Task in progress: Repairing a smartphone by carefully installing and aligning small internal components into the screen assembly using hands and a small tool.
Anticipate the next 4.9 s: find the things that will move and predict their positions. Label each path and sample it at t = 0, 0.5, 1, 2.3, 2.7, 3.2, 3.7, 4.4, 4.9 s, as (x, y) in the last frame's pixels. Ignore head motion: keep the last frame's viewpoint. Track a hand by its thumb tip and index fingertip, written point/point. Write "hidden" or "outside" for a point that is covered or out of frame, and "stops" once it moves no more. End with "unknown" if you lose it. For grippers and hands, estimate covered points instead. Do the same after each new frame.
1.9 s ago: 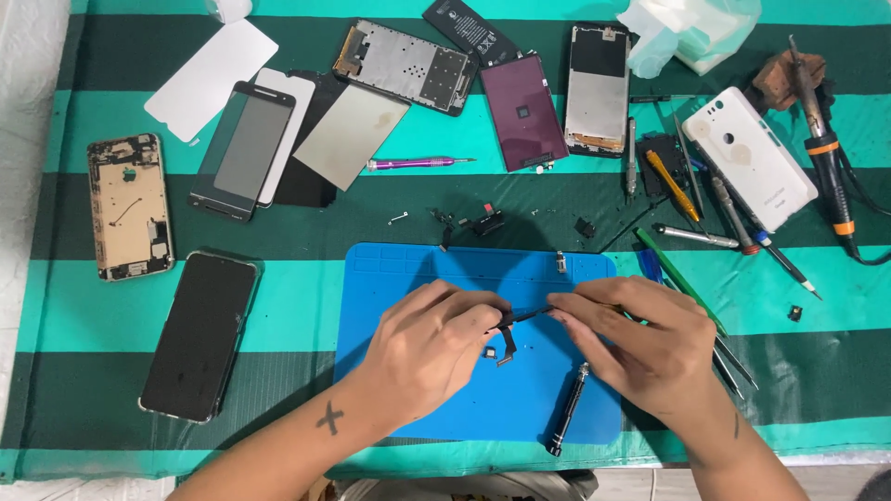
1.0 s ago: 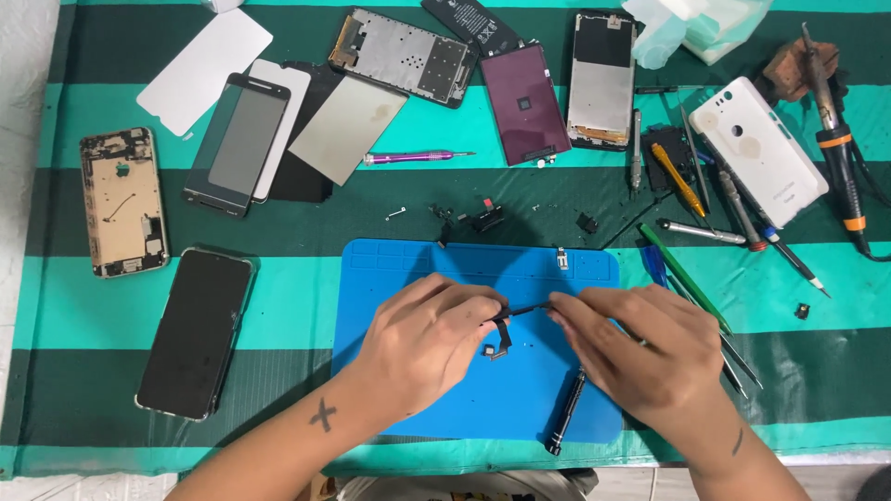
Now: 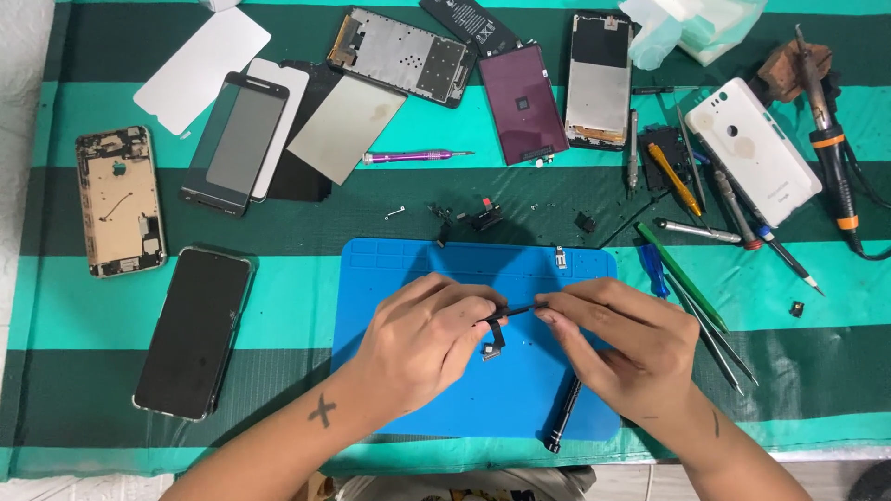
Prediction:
black phone screen assembly with flex cable: (496, 316) (496, 317) (498, 314) (488, 299) (494, 310) (504, 319) stops
thin yellow precision tool: hidden hidden hidden (579, 306) (577, 355) (557, 350) (546, 350) (589, 343) (572, 364)
left hand: (487, 322)/(489, 312) (488, 324)/(488, 316) (488, 312)/(496, 305) (474, 306)/(475, 296) (492, 329)/(491, 301) (502, 341)/(498, 311) (498, 342)/(496, 310) (493, 333)/(499, 321) (498, 330)/(511, 325)
right hand: (550, 319)/(540, 309) (547, 320)/(544, 317) (543, 315)/(548, 296) (538, 324)/(541, 308) (539, 325)/(529, 309) (538, 315)/(535, 312) (547, 317)/(537, 311) (546, 324)/(535, 314) (549, 343)/(533, 323)

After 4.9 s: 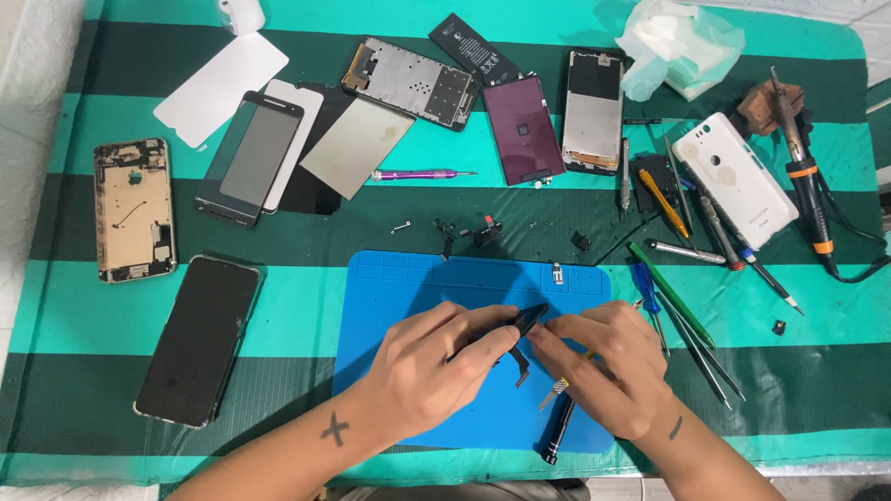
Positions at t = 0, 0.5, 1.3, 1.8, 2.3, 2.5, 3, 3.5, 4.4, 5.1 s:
black phone screen assembly with flex cable: (504, 328) (511, 332) (464, 334) (477, 306) (483, 320) (484, 320) (486, 317) stops
thin yellow precision tool: (572, 372) (553, 370) (556, 330) (559, 297) (585, 318) hidden hidden hidden hidden hidden
left hand: (501, 338)/(516, 332) (506, 348)/(511, 336) (482, 314)/(467, 276) (483, 320)/(480, 297) (492, 338)/(503, 325) (490, 341)/(507, 329) (492, 332)/(510, 325) stops
right hand: (550, 352)/(535, 333) (531, 339)/(548, 359) (578, 297)/(549, 254) (559, 298)/(548, 279) (529, 333)/(538, 306) (540, 343)/(543, 316) (543, 330)/(551, 310) (541, 338)/(544, 315) stops

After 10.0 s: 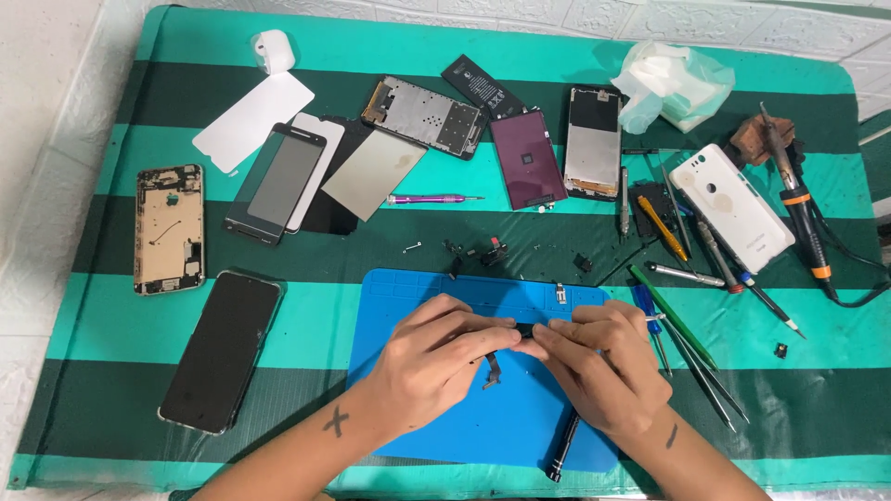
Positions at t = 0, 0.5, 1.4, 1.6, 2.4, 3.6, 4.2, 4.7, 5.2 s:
thin yellow precision tool: (604, 351) hidden hidden hidden hidden hidden hidden (548, 329) (575, 323)
right hand: (535, 356)/(539, 337) (528, 347)/(540, 328) (529, 349)/(537, 333) (524, 348)/(538, 333) (522, 348)/(536, 333) (522, 351)/(535, 336) (526, 348)/(534, 323) (525, 344)/(539, 312) (523, 335)/(529, 291)

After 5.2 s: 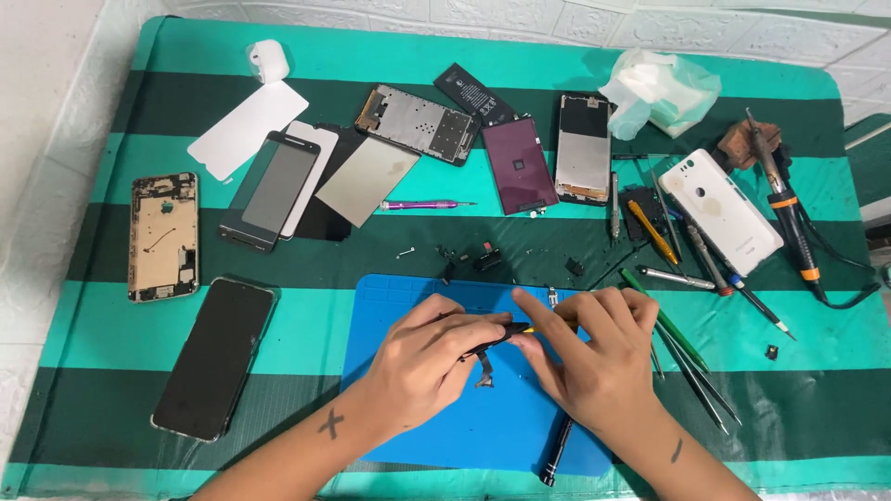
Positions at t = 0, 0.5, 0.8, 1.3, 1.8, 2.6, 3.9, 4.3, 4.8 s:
thin yellow precision tool: (564, 326) (536, 333) (567, 339) (566, 340) (566, 340) (565, 340) (563, 323) (534, 332) hidden

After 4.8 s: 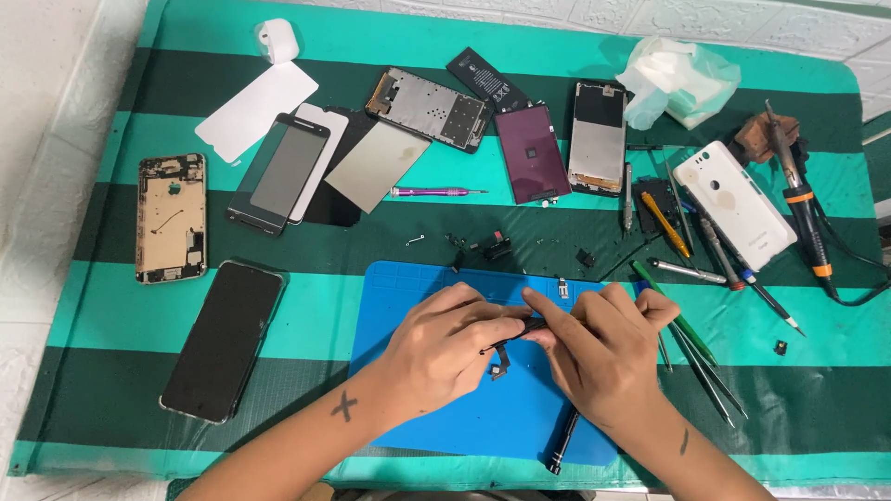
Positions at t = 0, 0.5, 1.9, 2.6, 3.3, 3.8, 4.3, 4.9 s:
thin yellow precision tool: hidden hidden hidden (588, 318) (574, 315) (573, 324) (578, 333) (563, 323)

